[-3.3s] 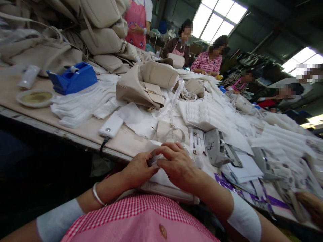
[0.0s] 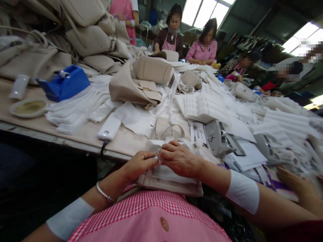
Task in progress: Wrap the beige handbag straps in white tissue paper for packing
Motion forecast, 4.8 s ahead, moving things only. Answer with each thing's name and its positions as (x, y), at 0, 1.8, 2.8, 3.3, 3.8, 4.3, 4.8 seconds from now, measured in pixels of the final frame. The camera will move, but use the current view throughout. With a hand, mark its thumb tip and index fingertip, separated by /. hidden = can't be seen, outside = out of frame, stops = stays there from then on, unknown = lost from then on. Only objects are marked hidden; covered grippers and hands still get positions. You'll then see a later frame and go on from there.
beige handbag: (169, 175) (169, 175) (169, 175) (169, 175) (169, 175) (169, 175) (175, 170)
white tissue strap wrapping: (157, 157) hidden (160, 157) (160, 159) (163, 152) (161, 149) (163, 151)
right hand: (162, 163)/(162, 163) (233, 150)/(231, 154) (162, 158)/(164, 165) (159, 159)/(164, 169) (161, 159)/(163, 163) (163, 162)/(162, 163) (191, 157)/(195, 147)

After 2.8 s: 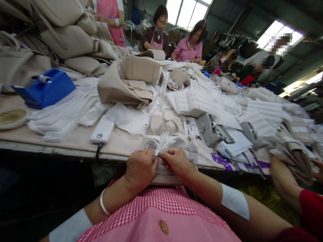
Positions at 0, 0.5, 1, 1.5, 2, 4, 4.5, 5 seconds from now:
beige handbag: (166, 165) (166, 165) (166, 165) (166, 165) (172, 163) (168, 162) (215, 134) (164, 158)
white tissue strap wrapping: (157, 153) (158, 154) (160, 147) (157, 144) (160, 146) (153, 147) (188, 131) hidden
left hand: (157, 157)/(154, 158) (156, 159)/(154, 161) (157, 156)/(157, 152) (158, 155)/(159, 153) (161, 154)/(155, 150) (156, 141)/(155, 138) (152, 124)/(150, 126) (135, 131)/(140, 137)
right hand: (159, 153)/(162, 159) (156, 154)/(162, 163) (159, 153)/(161, 157) (161, 156)/(159, 157) (186, 148)/(190, 139) (190, 155)/(184, 152) (219, 124)/(220, 124) (189, 127)/(187, 120)

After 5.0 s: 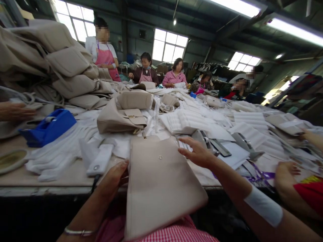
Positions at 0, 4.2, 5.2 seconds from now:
left hand: (131, 159)/(137, 163) (112, 146)/(109, 143) (146, 152)/(143, 148)
right hand: (180, 148)/(178, 141) (226, 178)/(229, 187) (178, 154)/(177, 156)

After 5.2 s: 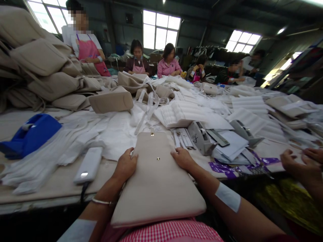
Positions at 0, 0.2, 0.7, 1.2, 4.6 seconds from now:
left hand: (136, 153)/(133, 148) (136, 154)/(132, 146) (165, 179)/(168, 159) (163, 177)/(165, 158) (136, 144)/(135, 141)
right hand: (172, 151)/(172, 153) (172, 151)/(172, 151) (171, 151)/(172, 144) (193, 159)/(185, 159) (177, 139)/(178, 139)

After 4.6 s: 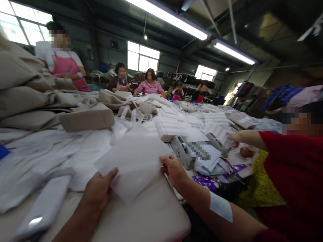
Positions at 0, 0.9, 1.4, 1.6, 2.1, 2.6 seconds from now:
beige handbag: (144, 212) (144, 212) (144, 212) (144, 212) (137, 208) (138, 217)
white tissue paper sheet: (134, 165) (130, 183) (130, 173) (129, 170) (140, 178) (141, 180)
left hand: (117, 168)/(116, 164) (115, 174)/(111, 162) (146, 187)/(145, 166) (146, 188)/(145, 168) (147, 192)/(148, 171) (147, 194)/(148, 172)
right hand: (160, 158)/(161, 158) (131, 199)/(126, 178) (135, 198)/(125, 177) (141, 195)/(137, 169) (138, 156)/(138, 151) (132, 153)/(135, 150)

